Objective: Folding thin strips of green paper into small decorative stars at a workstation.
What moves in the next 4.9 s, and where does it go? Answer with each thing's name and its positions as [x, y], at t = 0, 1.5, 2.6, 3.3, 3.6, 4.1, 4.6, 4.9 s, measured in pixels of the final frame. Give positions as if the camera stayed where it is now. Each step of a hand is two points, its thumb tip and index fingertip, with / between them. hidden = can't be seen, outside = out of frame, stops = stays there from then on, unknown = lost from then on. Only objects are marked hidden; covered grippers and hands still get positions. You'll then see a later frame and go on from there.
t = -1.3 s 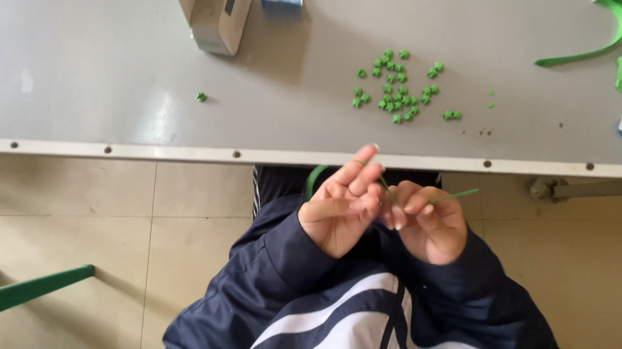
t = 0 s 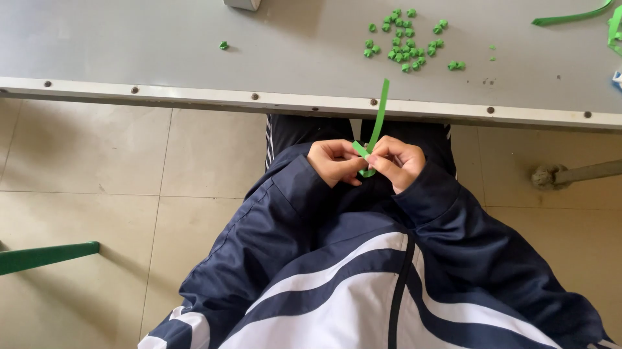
left hand: [368, 164]/[363, 155] [360, 148]/[361, 153] [365, 165]/[368, 140] [369, 150]/[368, 147] [366, 153]/[364, 151] [360, 145]/[358, 142] [371, 149]/[368, 146] [371, 153]/[368, 150]
right hand: [369, 158]/[371, 167] [363, 149]/[368, 146] [369, 143]/[375, 143] [368, 144]/[374, 145] [366, 142]/[371, 144] [373, 162]/[374, 157] [376, 158]/[375, 154] [378, 158]/[377, 159]

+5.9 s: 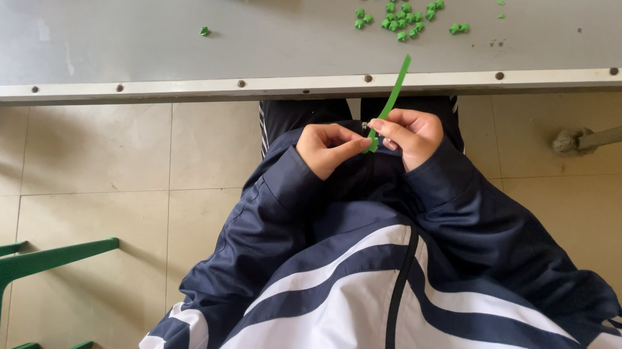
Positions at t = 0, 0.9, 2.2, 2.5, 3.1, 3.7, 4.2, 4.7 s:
green paper strip: [382, 116] [394, 100] [392, 97] [388, 99] [376, 111] [311, 39] outside outside
left hand: [371, 141]/[366, 140] [373, 149]/[369, 145] [371, 152]/[368, 147] [369, 152]/[366, 147] [353, 128]/[350, 128] [311, 38]/[308, 34] outside [523, 2]/outside
right hand: [374, 122]/[382, 130] [385, 100]/[391, 106] [390, 91]/[391, 97] [395, 94]/[392, 97] [376, 106]/[376, 106] [424, 49]/[420, 41] outside outside

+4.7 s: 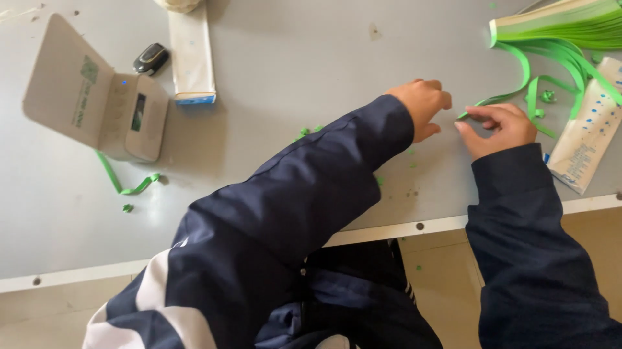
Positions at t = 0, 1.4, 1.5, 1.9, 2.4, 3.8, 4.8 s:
green paper strip: [510, 94] [501, 100] [496, 84] [460, 56] [427, 46] [255, 305] outside
left hand: [437, 129]/[448, 105] [456, 105]/[455, 107] [451, 90]/[450, 90] [397, 59]/[397, 69] [358, 47]/[356, 57] [283, 202]/[288, 210] [270, 347]/[253, 298]
right hand: [460, 124]/[469, 108] [484, 103]/[528, 78] [506, 89]/[537, 73] [500, 46]/[503, 23] [495, 53]/[504, 33] [392, 141]/[383, 136] outside

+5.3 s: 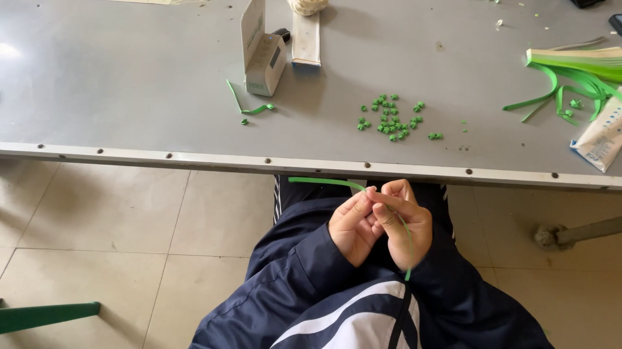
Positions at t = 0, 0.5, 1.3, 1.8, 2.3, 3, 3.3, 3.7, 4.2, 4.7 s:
green paper strip: [365, 189] [362, 198] [367, 216] [373, 216] [378, 215] [373, 218] [376, 214] [377, 215] [377, 217] [374, 220]
left hand: [368, 199]/[376, 190] [351, 186]/[358, 180] [355, 196]/[367, 192] [371, 209]/[372, 205] [369, 222]/[369, 214] [370, 208]/[371, 210] [370, 209]/[365, 186] [366, 221]/[373, 206] [374, 219]/[375, 211] [369, 221]/[366, 218]
right hand: [378, 205]/[373, 191] [404, 199]/[394, 182] [407, 224]/[397, 214] [407, 210]/[396, 211] [375, 218]/[373, 228] [376, 214]/[379, 208] [377, 215]/[380, 207] [376, 216]/[380, 208] [370, 216]/[377, 212] [370, 217]/[376, 215]

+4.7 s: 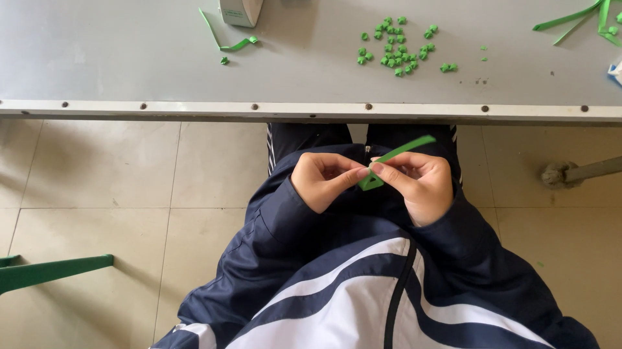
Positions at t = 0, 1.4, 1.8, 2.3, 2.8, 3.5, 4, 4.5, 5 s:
green paper strip: [375, 170] [374, 169] [376, 169] [377, 169] [389, 157] [401, 149] [410, 146] [393, 119] [363, 143]
left hand: [369, 171]/[366, 168] [362, 174]/[361, 177] [366, 176]/[363, 179] [365, 176]/[364, 178] [367, 179]/[365, 182] [369, 184]/[368, 186] [369, 188]/[369, 192] [361, 172]/[361, 172] [360, 155]/[359, 155]
right hand: [370, 167]/[377, 164] [371, 167]/[373, 173] [373, 166]/[377, 176] [377, 163]/[379, 172] [385, 155]/[388, 162] [397, 148]/[400, 154] [407, 142]/[409, 148] [408, 139]/[403, 133] [378, 172]/[377, 164]

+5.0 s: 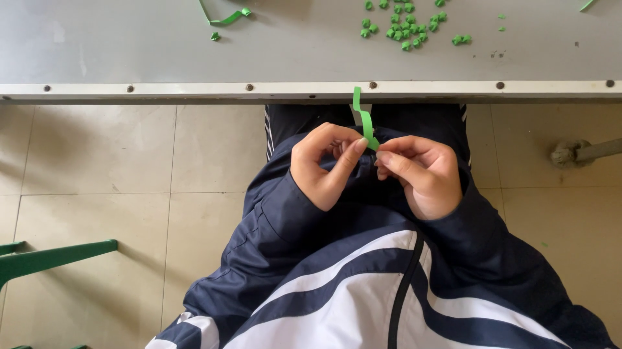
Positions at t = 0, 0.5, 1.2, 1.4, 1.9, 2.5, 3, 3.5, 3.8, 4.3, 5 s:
green paper strip: [367, 126] [370, 125] [364, 134] [367, 133] [377, 143] [385, 134] [387, 133] [385, 132] [367, 131] [363, 130] [359, 128]
left hand: [365, 140]/[364, 140] [370, 141]/[367, 142] [370, 141]/[367, 143] [368, 142]/[367, 145] [381, 157]/[377, 158] [378, 162]/[376, 164] [379, 161]/[376, 161] [378, 158]/[375, 154] [372, 153]/[368, 148] [366, 147]/[362, 147] [363, 142]/[361, 142]
right hand: [384, 157]/[383, 148] [384, 153]/[387, 149] [380, 156]/[385, 156] [384, 154]/[389, 154] [387, 140]/[374, 147] [383, 135]/[387, 151] [384, 135]/[389, 152] [386, 136]/[385, 146] [379, 152]/[377, 145] [372, 157]/[374, 145] [371, 153]/[371, 147]

